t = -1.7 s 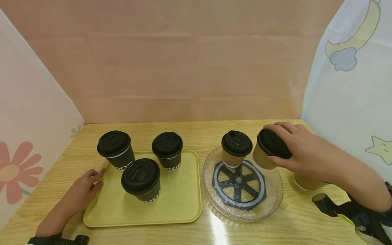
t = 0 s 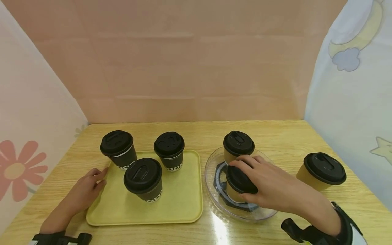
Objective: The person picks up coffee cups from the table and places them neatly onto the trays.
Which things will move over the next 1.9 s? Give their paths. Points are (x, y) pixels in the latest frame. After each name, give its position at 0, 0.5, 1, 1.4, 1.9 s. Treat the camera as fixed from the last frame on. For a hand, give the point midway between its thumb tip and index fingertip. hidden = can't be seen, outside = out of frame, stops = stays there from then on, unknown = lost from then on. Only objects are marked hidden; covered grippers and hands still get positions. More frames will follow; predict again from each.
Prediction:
left hand: (106, 177) (107, 178) (106, 177) (102, 169) unknown

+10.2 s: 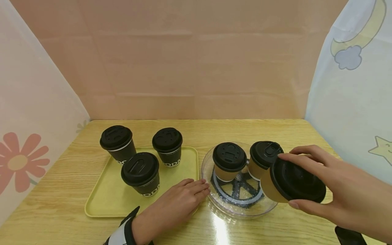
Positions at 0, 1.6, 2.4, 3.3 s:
large brown paper coffee cup with black lid: (292, 182) (250, 192) (250, 191) hidden
right hand: (289, 184) (245, 193) (245, 190) unknown

